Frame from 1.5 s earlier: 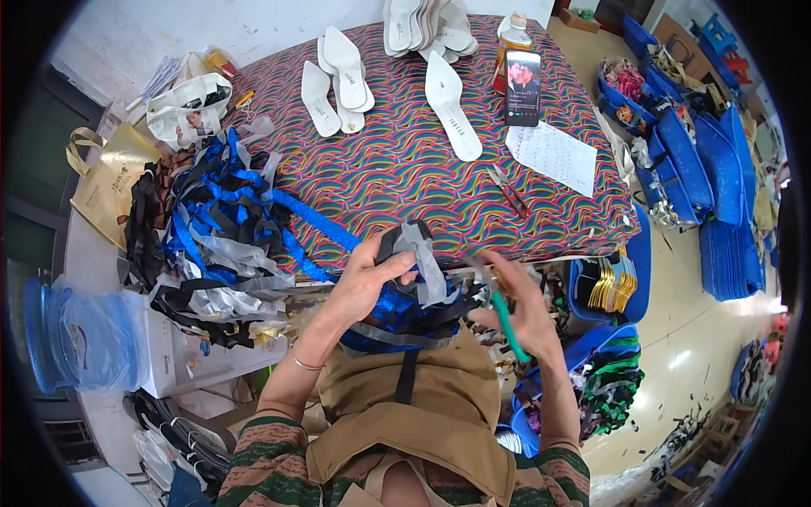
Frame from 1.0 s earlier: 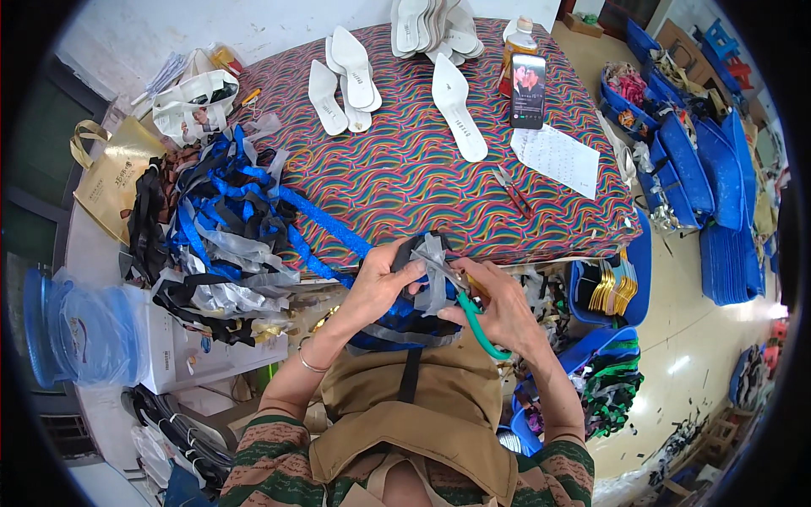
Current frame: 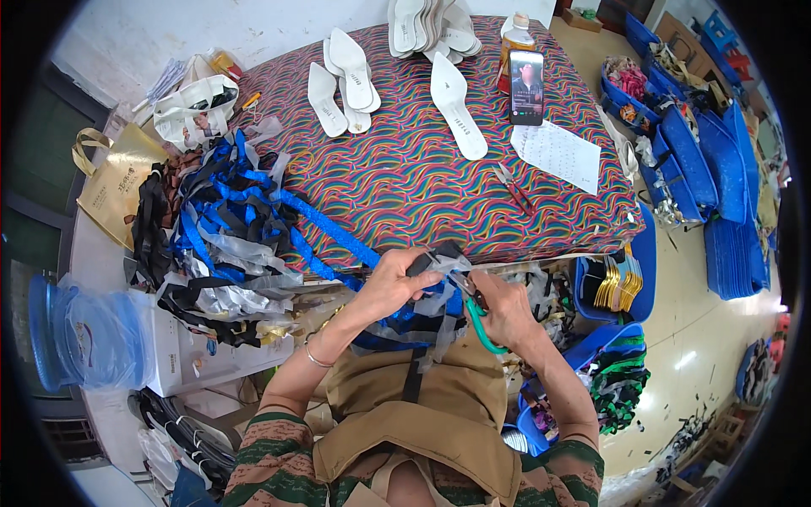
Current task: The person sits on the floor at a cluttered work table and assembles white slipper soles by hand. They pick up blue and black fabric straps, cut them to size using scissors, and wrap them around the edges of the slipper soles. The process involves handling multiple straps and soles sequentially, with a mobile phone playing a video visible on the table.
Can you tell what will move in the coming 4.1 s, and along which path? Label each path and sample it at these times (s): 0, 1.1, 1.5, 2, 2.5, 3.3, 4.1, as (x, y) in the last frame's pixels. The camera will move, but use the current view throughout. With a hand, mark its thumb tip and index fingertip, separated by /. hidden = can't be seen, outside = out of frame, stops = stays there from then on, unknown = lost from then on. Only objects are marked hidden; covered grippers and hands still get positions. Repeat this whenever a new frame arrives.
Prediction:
green and yellow scissors: (471, 302) (500, 297) (586, 200) (588, 206) stops
bundle of blue and black straps: (421, 302) (425, 303) (403, 285) (417, 285) (479, 280) (394, 260) (367, 241)
left hand: (439, 276)/(438, 273) (442, 276)/(443, 272) (408, 230)/(416, 223) (370, 236)/(364, 185) (318, 271)/(317, 260) (158, 193)/(168, 188) (106, 197)/(109, 191)
right hand: (470, 303)/(473, 275) (489, 291)/(500, 267) (576, 215)/(591, 192) (451, 278)/(443, 260) (573, 269)/(574, 251) (467, 264)/(454, 254) (557, 270)/(561, 254)

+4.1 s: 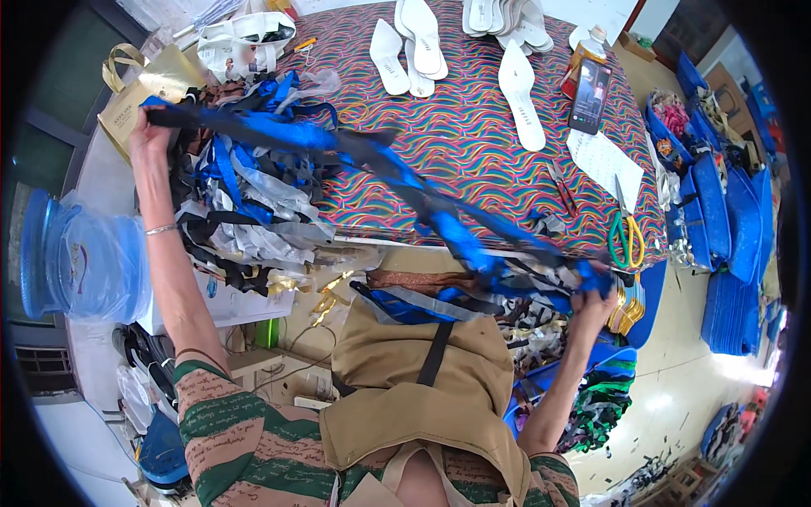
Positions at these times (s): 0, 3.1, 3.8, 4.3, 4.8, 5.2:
bundle of blue and black straps: (424, 203) (675, 366) hidden hidden (762, 358) hidden
left hand: (138, 111)/(143, 105) (185, 67)/(176, 58) (594, 283)/(616, 249) (653, 314)/(666, 268) (632, 276)/(630, 288) (607, 280)/(612, 269)

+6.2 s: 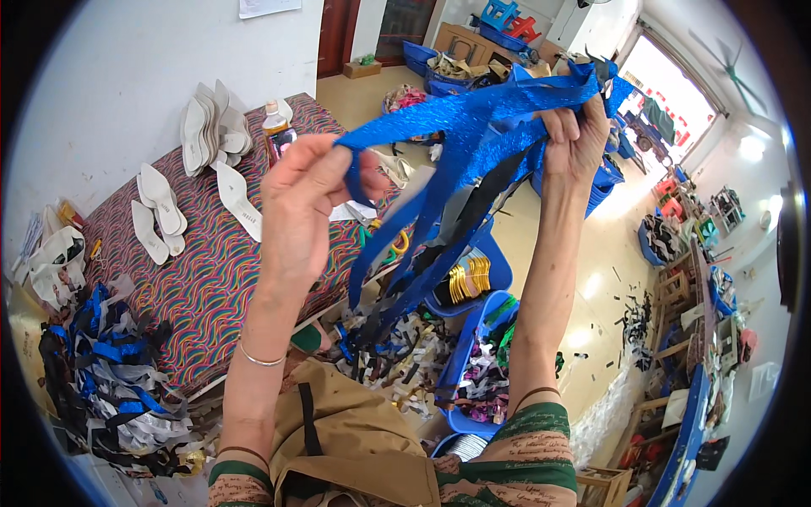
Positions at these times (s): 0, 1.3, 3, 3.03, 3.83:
bundle of blue and black straps: (475, 165) (418, 229) (307, 206) (307, 206) (281, 212)
single blue strap with black back: hidden hidden (366, 253) (366, 253) (366, 235)
left hand: (335, 151)/(351, 147) (339, 122)/(360, 143) (284, 106)/(299, 114) (278, 105)/(291, 113) (214, 104)/(229, 101)
right hand: (594, 86)/(579, 68) (438, 130)/(426, 126) (375, 247)/(371, 248) (377, 247)/(373, 248) (394, 243)/(389, 247)

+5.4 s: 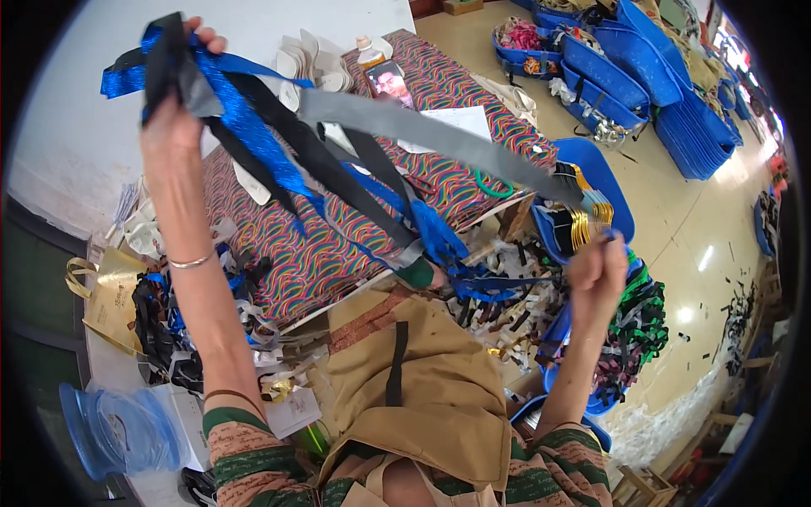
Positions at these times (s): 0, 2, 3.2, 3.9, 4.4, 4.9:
bundle of blue and black straps: (285, 152) (306, 387) (381, 361) (352, 286) stops
single blue strap with black back: (469, 150) (586, 236) (490, 196) (349, 265) (337, 222) (347, 216)
left hand: (180, 32)/(195, 27) (135, 450)/(130, 435) (289, 405)/(299, 405) (302, 216)/(333, 205) (331, 216)/(350, 215) (353, 238)/(368, 237)
right hand: (615, 240)/(600, 239) (664, 107)/(654, 84) (526, 195)/(509, 180) (424, 325)/(409, 311) (427, 284)/(426, 274) (360, 222)/(352, 217)

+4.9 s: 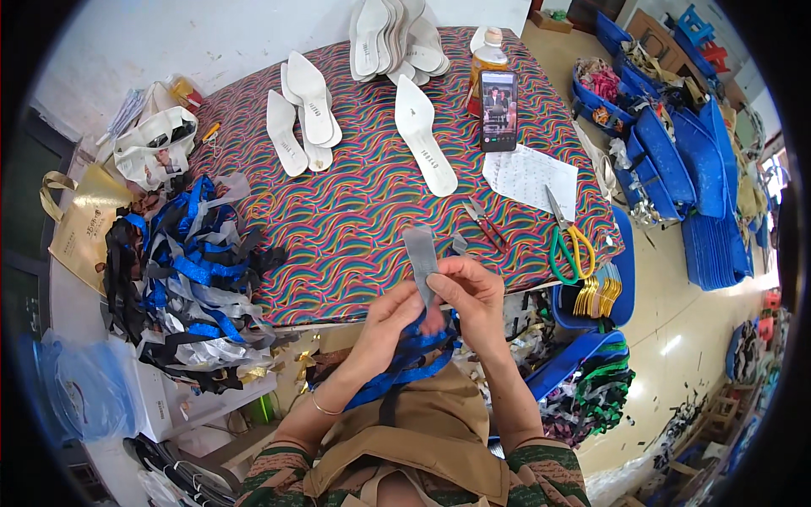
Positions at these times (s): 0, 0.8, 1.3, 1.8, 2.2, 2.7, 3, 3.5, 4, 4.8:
single blue strap with black back: (422, 264) (441, 291) (436, 291) (431, 291) (420, 273) (332, 284) (286, 304) (380, 263) (413, 274) (451, 295)
red thread snips: (485, 224) (485, 224) (485, 224) (485, 224) (485, 224) (485, 224) (485, 224) (485, 224) (486, 214) (517, 280)
translucent backing strip: hidden hidden hidden hidden (421, 297) (491, 353) (510, 415) hidden hidden hidden
left hand: (421, 294)/(435, 294) (427, 295)/(428, 272) (417, 300)/(424, 277) (417, 288)/(426, 274) (414, 286)/(428, 275) (187, 198)/(190, 184) (204, 209)/(213, 197) (378, 272)/(387, 260) (414, 289)/(422, 285) (432, 306)/(437, 297)
right hand: (438, 282)/(431, 271) (440, 286)/(426, 277) (467, 284)/(430, 284) (443, 288)/(428, 291) (437, 288)/(424, 291) (548, 381)/(547, 389) (573, 395)/(578, 392) (464, 260)/(463, 243) (490, 228)/(492, 221) (495, 281)/(488, 280)

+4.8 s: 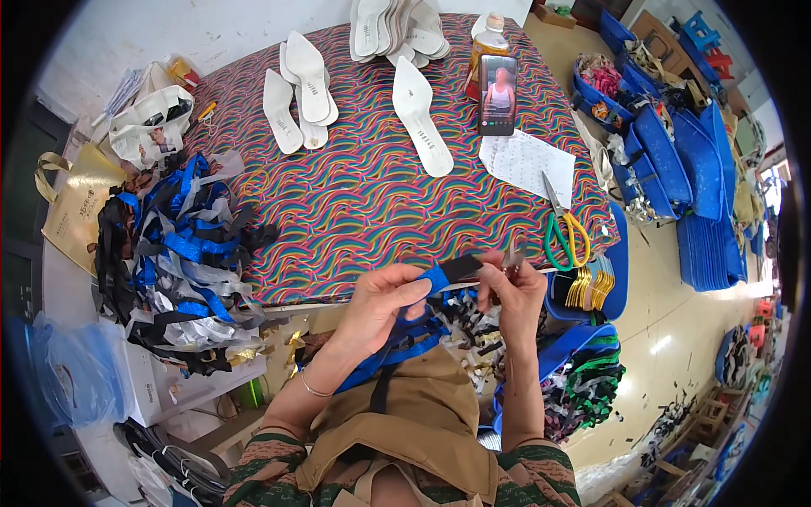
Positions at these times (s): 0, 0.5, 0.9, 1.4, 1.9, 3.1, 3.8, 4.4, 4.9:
single blue strap with black back: (444, 275) (425, 276) (419, 279) (434, 257) (430, 215) (412, 244) (429, 194) (435, 196) (426, 200)
red thread snips: (512, 262) (445, 296) (439, 288) (471, 228) (461, 143) (430, 194) (444, 96) (460, 96) (451, 107)
small stack of white soles: (309, 84) (309, 84) (309, 84) (309, 84) (308, 79) (384, 125) (396, 125) (404, 128) (393, 139)
single white sole: (280, 112) (280, 112) (280, 112) (280, 112) (276, 95) (311, 164) (311, 157) stops
left hand: (424, 284)/(430, 276) (418, 282)/(421, 273) (420, 284)/(423, 276) (416, 248)/(429, 245) (320, 97)/(295, 96) (398, 171)/(375, 158) (410, 139)/(374, 92) (420, 144)/(389, 93) (411, 116)/(388, 93)
right hand: (490, 262)/(483, 261) (458, 301)/(429, 300) (450, 294)/(428, 295) (435, 256)/(435, 240) (441, 162)/(440, 159) (412, 199)/(407, 196) (428, 106)/(427, 107) (439, 105)/(439, 110) (430, 112)/(430, 115)

